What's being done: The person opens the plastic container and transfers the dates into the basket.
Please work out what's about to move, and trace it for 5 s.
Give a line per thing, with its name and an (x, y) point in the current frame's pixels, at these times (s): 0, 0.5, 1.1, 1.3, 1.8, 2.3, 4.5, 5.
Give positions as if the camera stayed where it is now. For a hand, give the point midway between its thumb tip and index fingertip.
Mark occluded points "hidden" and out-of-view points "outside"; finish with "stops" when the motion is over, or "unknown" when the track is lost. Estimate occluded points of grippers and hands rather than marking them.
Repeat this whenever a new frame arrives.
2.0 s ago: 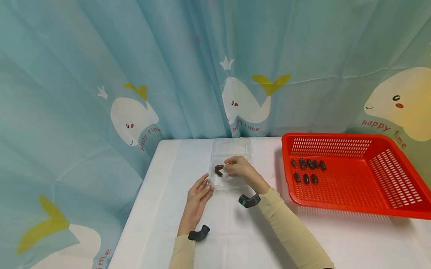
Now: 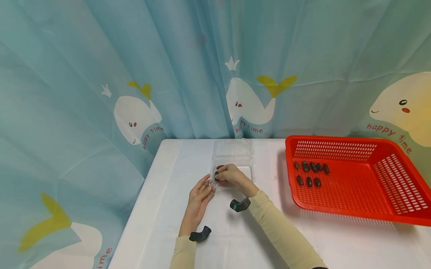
dark brown date: (217, 176) (217, 176) (223, 171) (227, 167) (248, 162) (274, 162) (327, 180) (326, 183)
right hand: (216, 175) (216, 175) (222, 169) (226, 166) (249, 160) (275, 159) (335, 177) (328, 181)

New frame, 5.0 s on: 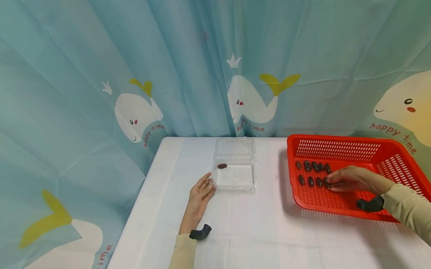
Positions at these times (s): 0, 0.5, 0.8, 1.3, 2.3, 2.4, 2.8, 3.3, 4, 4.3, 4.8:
right hand: (330, 181) (332, 176) (329, 167) (313, 159) (256, 158) (251, 158) (234, 161) (224, 164) (225, 169) (226, 171) (221, 169)

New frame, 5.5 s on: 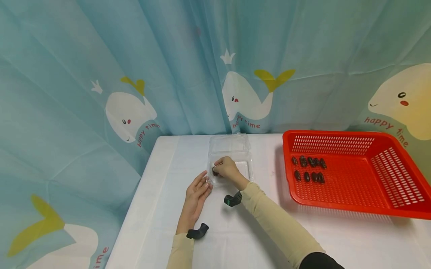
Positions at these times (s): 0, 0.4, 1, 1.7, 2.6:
reddish-brown date: (215, 170) (214, 172) (223, 164) (239, 150) hidden
right hand: (214, 169) (213, 171) (223, 164) (239, 149) unknown

